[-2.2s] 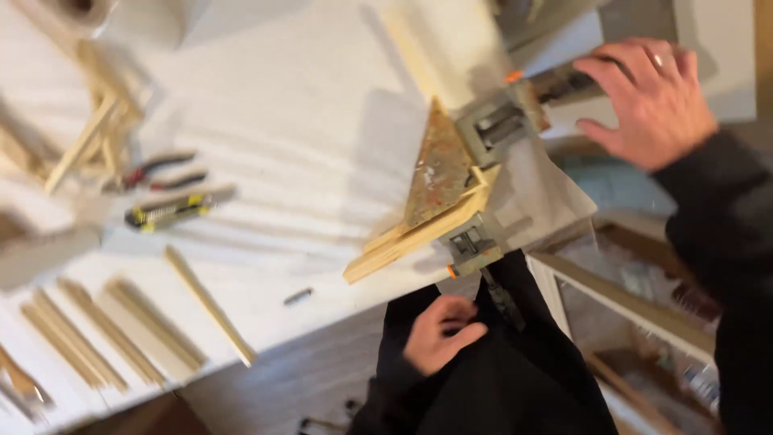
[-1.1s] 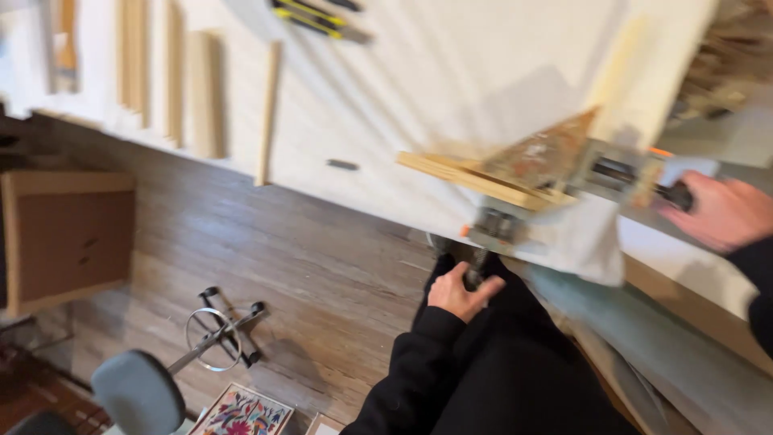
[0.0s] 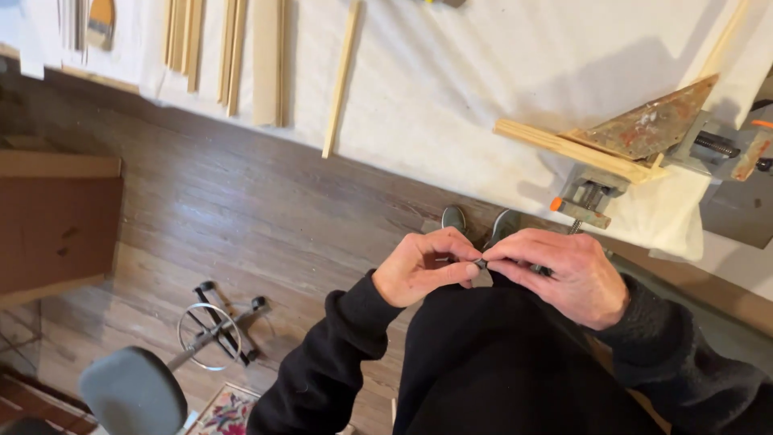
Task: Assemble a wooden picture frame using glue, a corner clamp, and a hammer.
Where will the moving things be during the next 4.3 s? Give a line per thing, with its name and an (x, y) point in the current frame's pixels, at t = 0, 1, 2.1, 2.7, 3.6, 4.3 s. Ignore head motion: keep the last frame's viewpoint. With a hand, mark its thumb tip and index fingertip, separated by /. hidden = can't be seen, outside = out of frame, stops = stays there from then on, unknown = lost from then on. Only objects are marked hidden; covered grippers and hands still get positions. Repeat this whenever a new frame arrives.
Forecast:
strip of metal V-nails: (478, 263) (509, 402) (381, 411) (374, 406) (364, 403) (399, 217)
left hand: (468, 269)/(478, 263) (503, 411)/(509, 398) (374, 409)/(387, 406) (368, 399)/(382, 397) (371, 397)/(376, 387) (408, 222)/(410, 206)
right hand: (499, 271)/(491, 254) (532, 358)/(542, 362) (407, 397)/(393, 395) (421, 366)/(414, 365) (395, 400)/(376, 384) (480, 304)/(469, 312)

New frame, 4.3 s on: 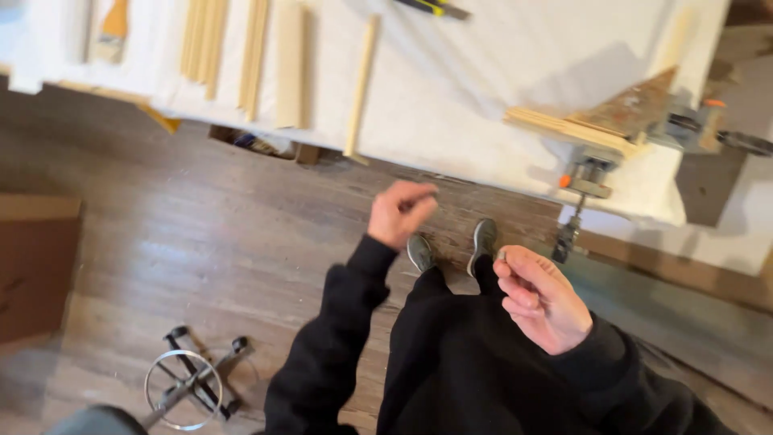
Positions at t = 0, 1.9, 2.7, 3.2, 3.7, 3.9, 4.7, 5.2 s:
strip of metal V-nails: (426, 195) (435, 143) stops
wooden-handled hammer: hidden hidden (679, 246) (665, 235) (685, 241) (703, 249) (718, 259) (715, 240)
left hand: (432, 201)/(433, 188) (636, 183)/(643, 175) (633, 175)/(632, 174) (628, 183)/(634, 173) (625, 182)/(629, 178) (624, 190)/(639, 153) (615, 188)/(639, 140) (610, 189)/(633, 141)
right hand: (517, 256)/(507, 265) outside (706, 300)/(700, 282) (691, 288)/(699, 269) (710, 298)/(715, 278) (726, 309)/(730, 291) (720, 318)/(727, 299) (714, 296)/(720, 277)

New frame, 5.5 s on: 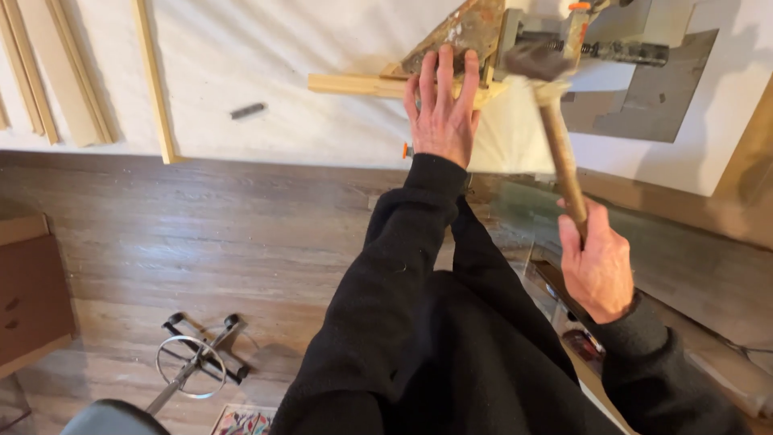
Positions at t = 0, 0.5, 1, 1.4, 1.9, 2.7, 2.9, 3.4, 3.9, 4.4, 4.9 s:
wooden-handled hammer: (560, 145) (545, 150) (566, 140) (608, 133) outside outside stops
black clamp screw handle: (632, 54) (632, 54) (632, 54) (632, 54) (632, 54) (609, 90) (606, 74) (595, 67) (613, 55) (623, 52) (605, 16)
black clamp screw handle: hidden hidden hidden hidden hidden (417, 219) (412, 224) (412, 224) (418, 242) (418, 225) (419, 220)
left hand: (474, 107)/(469, 50) (470, 108)/(470, 53) (474, 110)/(470, 53) (478, 112)/(473, 50) (494, 134)/(495, 105) (431, 208)/(420, 227) (425, 215)/(418, 231) (437, 229)/(426, 235) (405, 229)/(433, 241) (414, 226)/(430, 235) (446, 118)/(377, 90)
right hand: (558, 216)/(568, 198) (564, 212)/(573, 200) (568, 212)/(575, 199) (593, 216)/(597, 203) (731, 38)/(730, 41) (598, 78)/(594, 103) (587, 80)/(593, 95) (587, 81)/(596, 63) (612, 77)/(623, 60) (624, 77)/(628, 66) (634, 76)/(678, 20)

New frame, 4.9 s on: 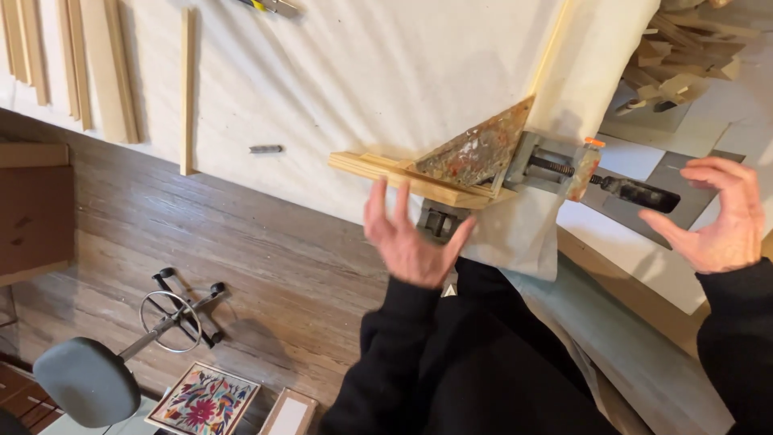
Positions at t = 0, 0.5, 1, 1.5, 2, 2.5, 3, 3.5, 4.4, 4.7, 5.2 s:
paint-stained triangular plate: (483, 150) (488, 154) (446, 92) (441, 76) stops
L-shaped wooden frame half: (551, 54) (551, 54) (535, 101) (412, 136) (101, 141) (92, 138) (210, 130) (237, 112) (230, 111) stops
yellow and black utility knife: (266, 4) (266, 4) (266, 4) (266, 4) (266, 4) (266, 4) (266, 4) outside (559, 267) (556, 309) (502, 261)
left hand: (460, 217)/(401, 185) (484, 195)/(431, 124) (450, 158)/(410, 94) (341, 166)/(331, 138) (44, 183)/outside (79, 177)/(22, 140) (224, 207)/(211, 201) (246, 188)/(234, 182) (367, 219)/(367, 192) (456, 210)/(482, 185) (452, 203)/(478, 181)
right hand: (645, 213)/(696, 180) (658, 215)/(693, 187) (529, 110)/(549, 101) (486, 100)/(478, 114) (120, 180)/(146, 132) (169, 132)/(164, 101) (318, 197)/(329, 215) (247, 28)/outside (495, 232)/(530, 227) (529, 256)/(552, 255) (499, 226)/(513, 201)

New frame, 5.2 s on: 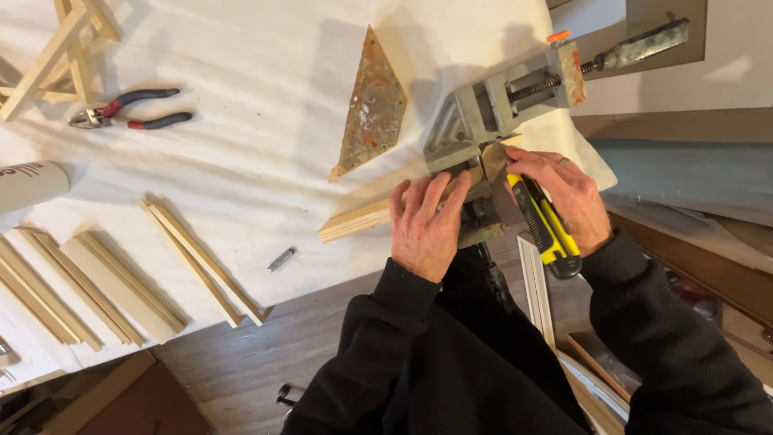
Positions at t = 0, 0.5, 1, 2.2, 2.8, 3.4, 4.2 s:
L-shaped wooden frame half: (190, 263) (190, 263) (190, 263) (190, 263) (190, 263) (200, 261) outside
yellow and black utility knife: (541, 217) (550, 220) (550, 211) (631, 224) (399, 263) (137, 201) (105, 233)
left hand: (457, 205)/(465, 171) (453, 205)/(463, 171) (452, 205)/(464, 171) (467, 223)/(463, 187) (235, 370)/(252, 369) (195, 331)/(192, 334) outside
right hand: (516, 195)/(511, 166) (520, 200)/(506, 173) (528, 194)/(511, 169) (539, 222)/(538, 200) (373, 285)/(364, 268) (185, 194)/(148, 169) (19, 216)/(67, 255)

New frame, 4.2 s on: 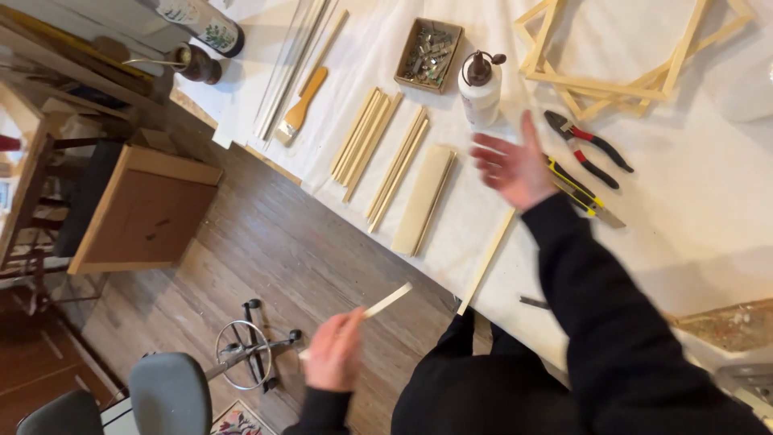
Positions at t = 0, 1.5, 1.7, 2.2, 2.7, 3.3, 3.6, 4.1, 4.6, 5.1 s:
L-shaped wooden frame half: (368, 312) (287, 370) (276, 370) (278, 360) (278, 360) (276, 360) (290, 358) (393, 340) (400, 338) (400, 334)
white glue bottle with brown nozzle: (481, 91) (511, 317) (601, 318) (598, 283) (589, 286) (587, 286) (601, 282) (429, 263) (413, 265) (423, 264)
left hand: (352, 335)/(357, 309) (339, 346)/(334, 335) (343, 352)/(334, 340) (364, 365)/(352, 348) (369, 365)/(356, 346) (371, 365)/(357, 347) (385, 360)/(373, 345) (480, 367)/(477, 345) (478, 367)/(482, 363) (483, 362)/(482, 354)
right hand: (524, 117)/(476, 143) (467, 351)/(500, 304) (579, 369)/(601, 302) (554, 359)/(576, 277) (528, 364)/(571, 279) (518, 347)/(575, 279) (575, 346)/(608, 279) (372, 324)/(388, 261) (328, 339)/(359, 271) (344, 339)/(378, 267)

